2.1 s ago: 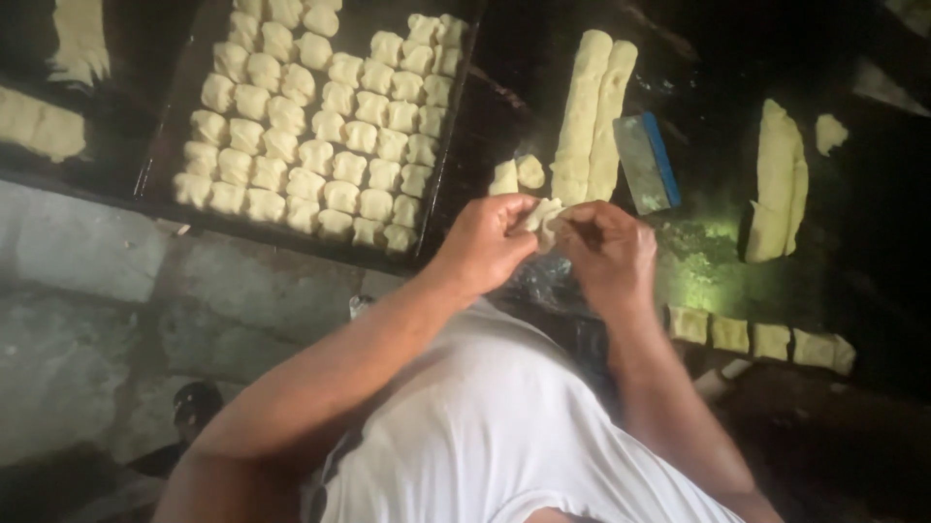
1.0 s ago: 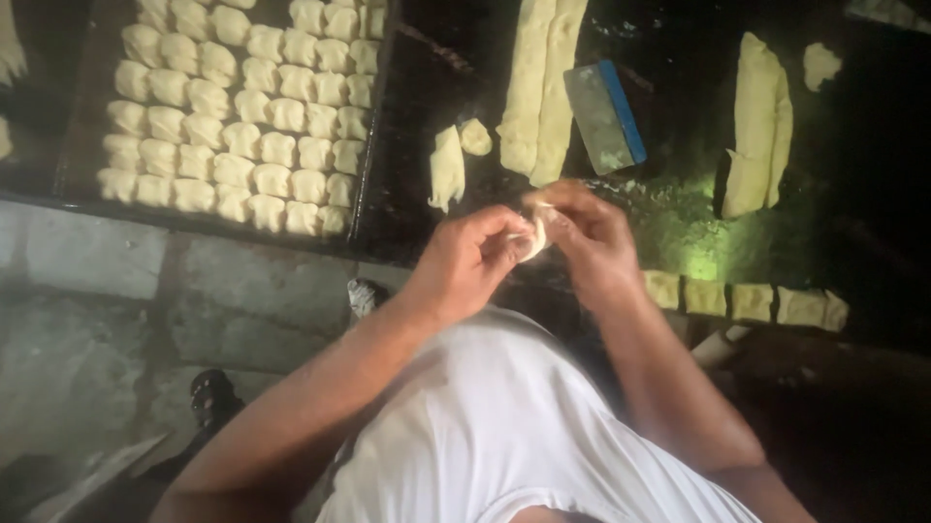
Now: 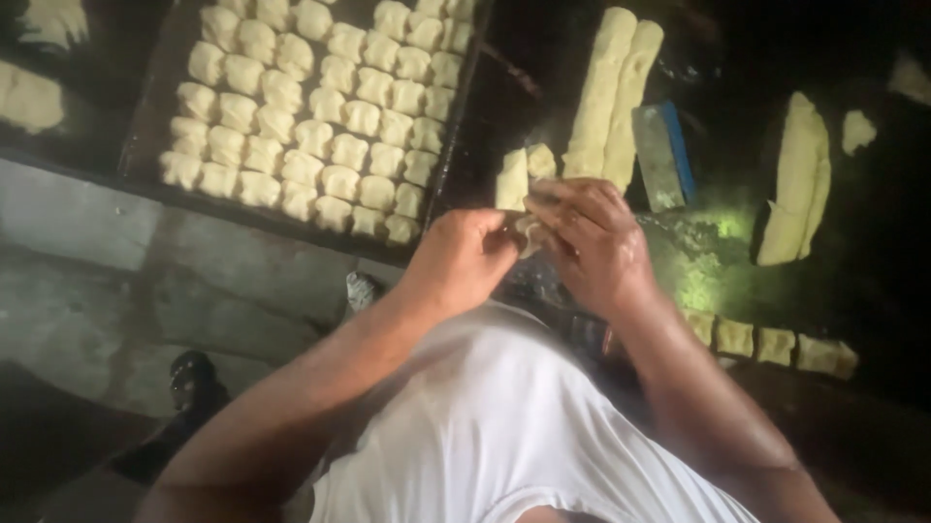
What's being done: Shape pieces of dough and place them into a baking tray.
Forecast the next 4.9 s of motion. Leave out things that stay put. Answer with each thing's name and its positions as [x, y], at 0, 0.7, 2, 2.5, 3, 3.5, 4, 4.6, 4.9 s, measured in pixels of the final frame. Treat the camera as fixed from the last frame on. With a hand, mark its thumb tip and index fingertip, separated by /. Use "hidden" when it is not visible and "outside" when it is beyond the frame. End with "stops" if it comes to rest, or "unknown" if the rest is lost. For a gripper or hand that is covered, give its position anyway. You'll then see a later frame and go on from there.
dough piece: [527, 232] hidden hidden [366, 2] stops
dough piece: [698, 327] [698, 327] [698, 327] [698, 327] [698, 327] [698, 327] [561, 279] [526, 170] [555, 198]
small dough scrap: [541, 161] [541, 161] [541, 161] [541, 161] [541, 161] [541, 161] [541, 161] [554, 217] hidden
left hand: [519, 239]/[517, 220] [330, 189]/[316, 141] [291, 188]/[284, 157] [421, 220]/[427, 198] [547, 239]/[549, 226] [548, 248]/[560, 229] [547, 278]/[545, 254] [529, 187]/[528, 163] [555, 202]/[553, 192]
right hand: [540, 232]/[535, 212] [501, 235]/[495, 200] outside unknown

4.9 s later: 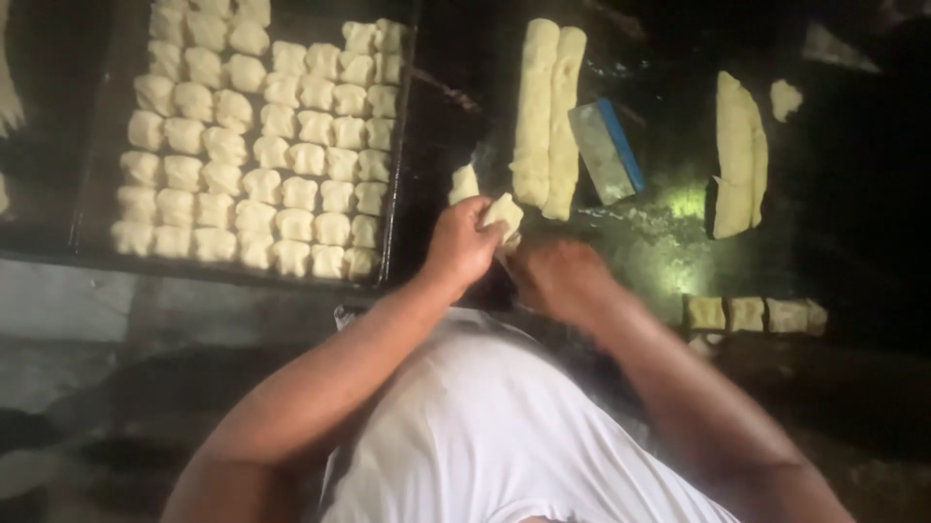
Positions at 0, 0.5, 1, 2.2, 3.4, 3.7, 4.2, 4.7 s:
dough piece: [502, 218] [533, 247] [535, 257] [479, 241] outside [295, 50] [277, 33] [277, 33]
left hand: [503, 222]/[500, 212] [553, 269]/[541, 255] [529, 244]/[537, 235] [472, 247]/[465, 241] [193, 276]/[174, 243] [168, 281]/[149, 257] [182, 271]/[166, 252] [372, 249]/[377, 224]
right hand: [532, 296]/[532, 284] [543, 240]/[543, 225] [529, 290]/[538, 272] [498, 247]/[488, 227] [338, 12]/outside [335, 38]/[330, 32] [377, 54]/[379, 49] [713, 290]/[705, 272]

